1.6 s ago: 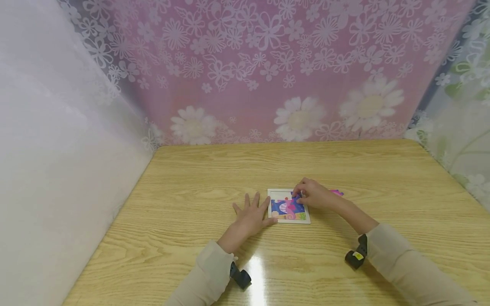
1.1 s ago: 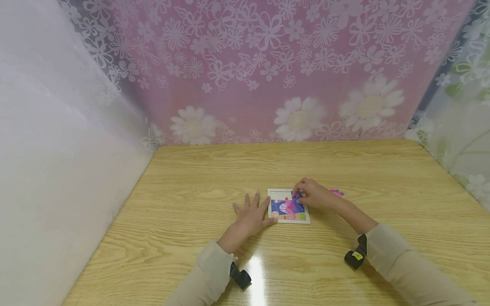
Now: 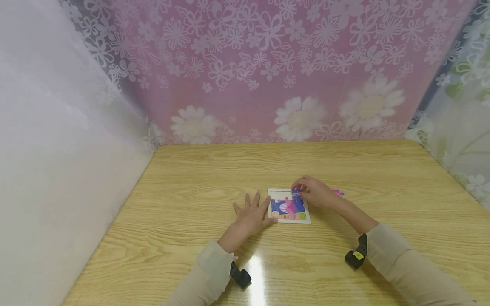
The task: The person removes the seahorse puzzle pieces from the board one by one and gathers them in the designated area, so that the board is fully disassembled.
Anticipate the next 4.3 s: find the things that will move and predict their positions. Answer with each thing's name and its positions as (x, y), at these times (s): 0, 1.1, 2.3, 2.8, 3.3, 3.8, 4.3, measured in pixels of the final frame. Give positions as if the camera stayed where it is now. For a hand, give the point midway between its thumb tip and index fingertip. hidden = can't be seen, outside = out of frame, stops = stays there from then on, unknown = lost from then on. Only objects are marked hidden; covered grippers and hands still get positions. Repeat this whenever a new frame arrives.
blue corner puzzle piece: (298, 194) (305, 191) (336, 188) (345, 189) (350, 191) stops
right hand: (300, 191) (309, 186) (339, 183) (348, 183) (353, 185) stops

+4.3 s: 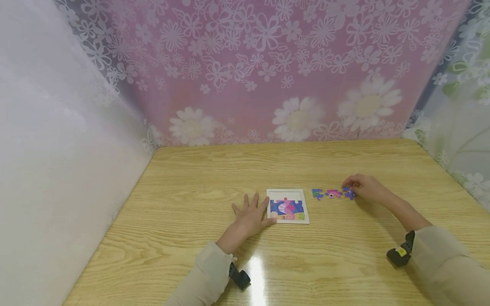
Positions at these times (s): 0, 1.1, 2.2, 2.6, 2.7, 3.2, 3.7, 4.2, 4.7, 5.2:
right hand: (352, 188) (351, 189) (343, 185) (328, 184) (324, 185) (301, 190) (287, 196) (280, 200) stops

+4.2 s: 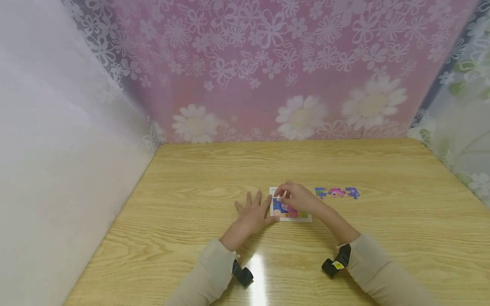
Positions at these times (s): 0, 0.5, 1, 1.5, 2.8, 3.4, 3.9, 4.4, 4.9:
blue puzzle piece with white patch: (278, 204) (278, 204) (278, 203) (278, 203) (279, 203) (279, 202) (279, 201) (283, 197) (299, 195)
right hand: (283, 198) (283, 201) (283, 201) (283, 201) (285, 200) (285, 198) (284, 196) (288, 192) (303, 190)

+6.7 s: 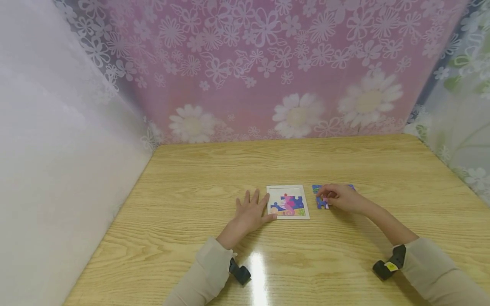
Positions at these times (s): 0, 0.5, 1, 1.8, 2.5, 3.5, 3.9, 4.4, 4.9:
right hand: (325, 197) (325, 198) (325, 199) (325, 199) (325, 196) (296, 193) (293, 194) (291, 198) (291, 199)

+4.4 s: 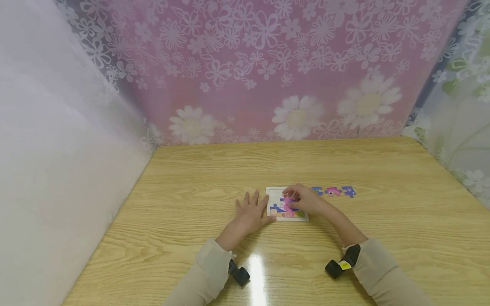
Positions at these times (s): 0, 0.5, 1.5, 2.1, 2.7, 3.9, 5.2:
pink seahorse body puzzle piece: (287, 202) (288, 202) (288, 202) (288, 201) (287, 201) (289, 197) (324, 195)
right hand: (291, 199) (291, 200) (292, 199) (292, 198) (291, 196) (295, 192) (328, 189)

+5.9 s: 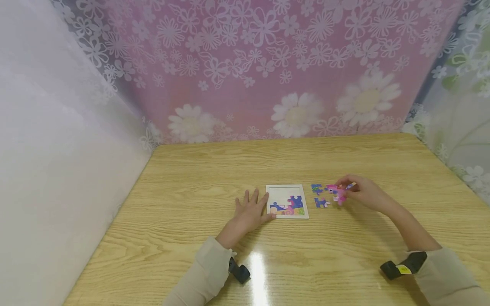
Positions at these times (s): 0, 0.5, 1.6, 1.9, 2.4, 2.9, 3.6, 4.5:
right hand: (343, 189) (345, 194) (342, 197) (342, 197) (342, 198) (343, 198) (343, 197) (325, 191)

